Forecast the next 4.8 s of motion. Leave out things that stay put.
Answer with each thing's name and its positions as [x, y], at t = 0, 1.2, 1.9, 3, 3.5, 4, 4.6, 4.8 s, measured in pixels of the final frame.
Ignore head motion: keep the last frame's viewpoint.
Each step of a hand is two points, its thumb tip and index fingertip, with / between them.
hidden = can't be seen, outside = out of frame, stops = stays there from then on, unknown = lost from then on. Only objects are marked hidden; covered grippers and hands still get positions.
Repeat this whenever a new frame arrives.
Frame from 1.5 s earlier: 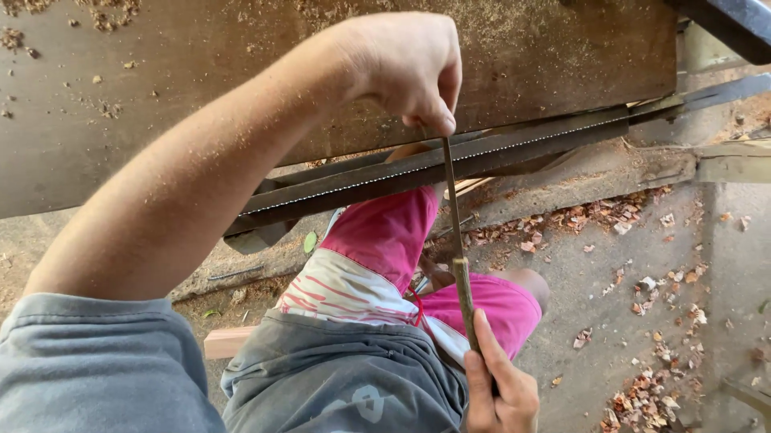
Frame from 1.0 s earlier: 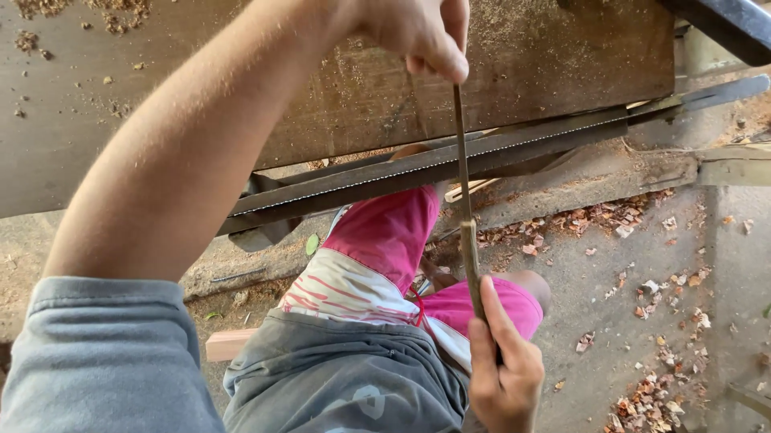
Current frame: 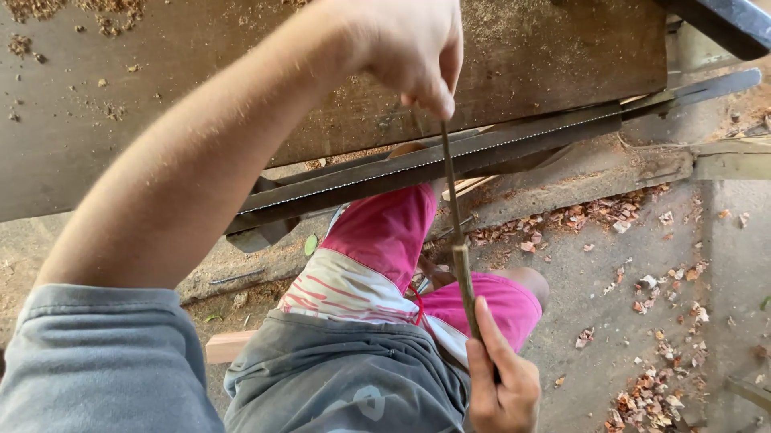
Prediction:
metal file with wooden handle: [459, 245] [465, 226] [453, 215] [458, 255] [459, 206] [608, 249] [615, 243] [610, 241]
left hand: [454, 108]/[443, 101] [461, 73]/[453, 65] [439, 76]/[436, 69] [441, 126]/[440, 115] unknown
right hand: [475, 341]/[487, 303] [475, 322]/[489, 283] [464, 310]/[475, 270] [470, 348]/[482, 311] [469, 299]/[482, 259] [565, 343]/[594, 309] [570, 293]/[590, 273] [569, 288]/[587, 270]

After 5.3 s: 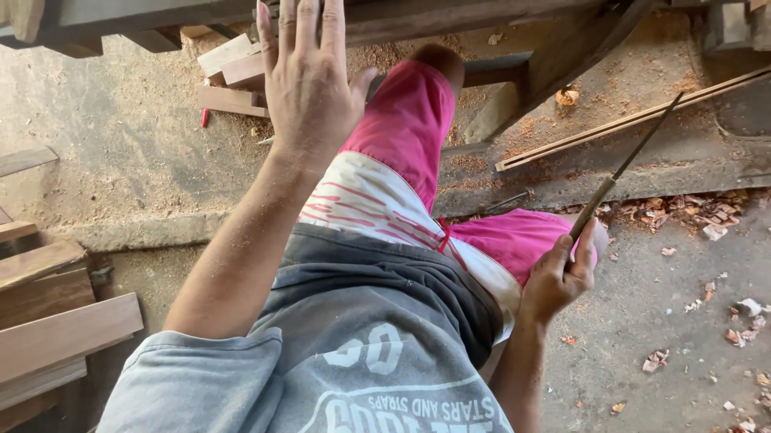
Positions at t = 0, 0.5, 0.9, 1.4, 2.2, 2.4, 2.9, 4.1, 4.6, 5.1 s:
metal file with wooden handle: [611, 179] [497, 170] [393, 169] [321, 153] [316, 154] [306, 161] [307, 147] [313, 140] [314, 155] [322, 109]
left hand: [375, 69]/outside [374, 73]/outside [302, 70]/[280, 24] outside [289, 8]/[296, 3] [287, 27]/[295, 20] [297, 15]/[303, 8] [307, 4]/outside [305, 28]/[311, 21] outside
right hand: [563, 236]/[589, 219] [478, 265]/[496, 233] [390, 264]/[404, 223] [347, 269]/[363, 226] [333, 269]/[355, 232] [321, 271]/[339, 231] [311, 253]/[330, 211] [317, 241]/[334, 201] [317, 261]/[333, 219] [312, 206]/[331, 163]

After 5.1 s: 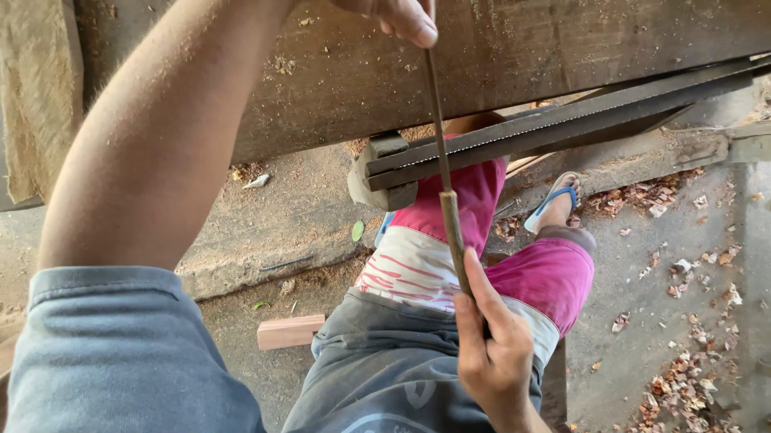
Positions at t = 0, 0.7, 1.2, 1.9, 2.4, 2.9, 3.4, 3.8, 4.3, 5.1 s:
metal file with wooden handle: [448, 192] [449, 232] [454, 222] [447, 190] [456, 261] [445, 190] [454, 243] [453, 240] [450, 191] [447, 204]
left hand: [432, 53]/[421, 42] [430, 95]/[422, 84] [446, 75]/[438, 64] [437, 66]/[428, 57] [437, 125]/[431, 112] [436, 62]/[430, 53] [442, 108]/[430, 95] [436, 108]/[428, 93] [444, 57]/[434, 49] [435, 81]/[427, 72]
right hand: [461, 295]/[473, 251] [464, 332]/[474, 291] [467, 324]/[479, 282] [460, 293]/[472, 251] [470, 356]/[480, 316] [456, 290]/[469, 247] [470, 342]/[481, 302] [466, 340]/[477, 299] [463, 296]/[476, 254] [459, 304]/[471, 261]

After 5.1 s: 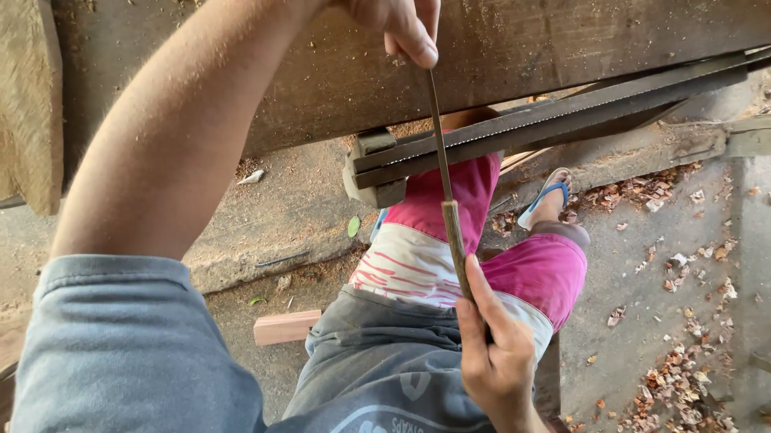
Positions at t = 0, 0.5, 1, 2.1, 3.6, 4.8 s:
metal file with wooden handle: [449, 202] [454, 238] [452, 210] [449, 191] [456, 243] [464, 253]
left hand: [436, 80]/[427, 71] [441, 97]/[433, 86] [436, 75]/[429, 64] [439, 69]/[430, 59] [440, 106]/[429, 96] [442, 122]/[434, 113]
right hand: [463, 302]/[474, 259] [473, 337]/[481, 297] [468, 308]/[477, 268] [463, 290]/[475, 249] [474, 339]/[484, 301] [479, 347]/[488, 309]

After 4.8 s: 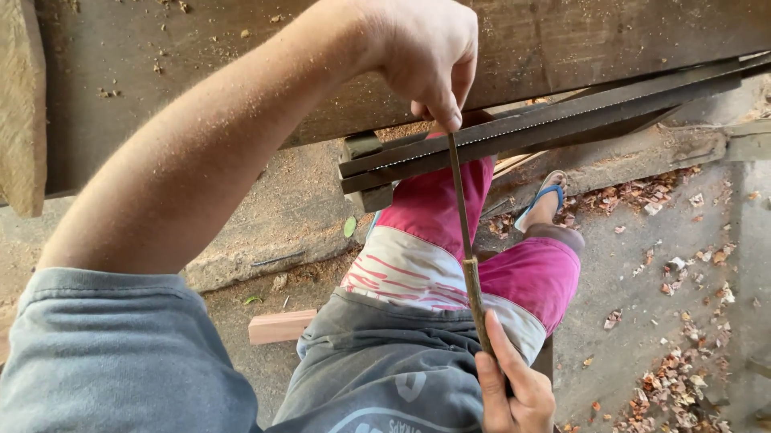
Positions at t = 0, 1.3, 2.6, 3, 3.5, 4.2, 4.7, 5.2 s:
metal file with wooden handle: [470, 259] [466, 234] [464, 192] [474, 212] [465, 249] [483, 199] [502, 249] [477, 249]
left hand: [450, 126]/[441, 116] [447, 94]/[436, 84] [455, 74]/[449, 62] [457, 75]/[450, 64] [446, 118]/[439, 106] [495, 36]/[481, 38] [444, 196]/[441, 133] [468, 102]/[455, 98]
right hand: [484, 354]/[494, 316] [480, 331]/[490, 289] [478, 288]/[489, 248] [484, 314]/[497, 273] [478, 346]/[489, 306] [490, 305]/[508, 263] [505, 346]/[521, 311] [490, 345]/[502, 308]

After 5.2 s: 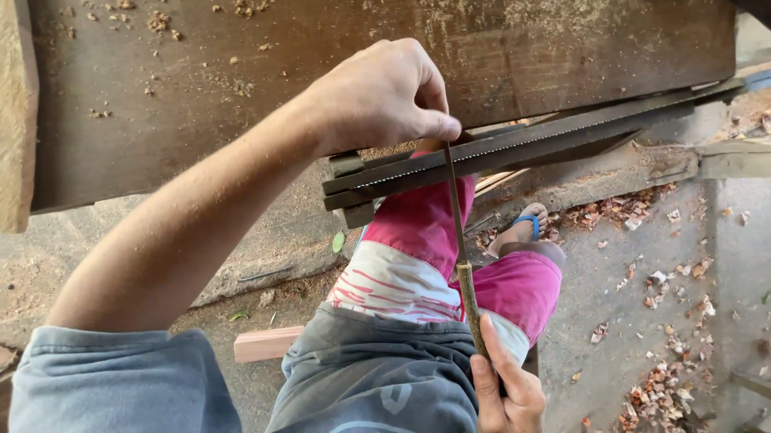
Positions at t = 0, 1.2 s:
metal file with wooden handle: [464, 263] [452, 201]
left hand: [452, 124]/[440, 120] [437, 73]/[432, 68]
right hand: [479, 357]/[490, 320] [467, 306]/[480, 266]

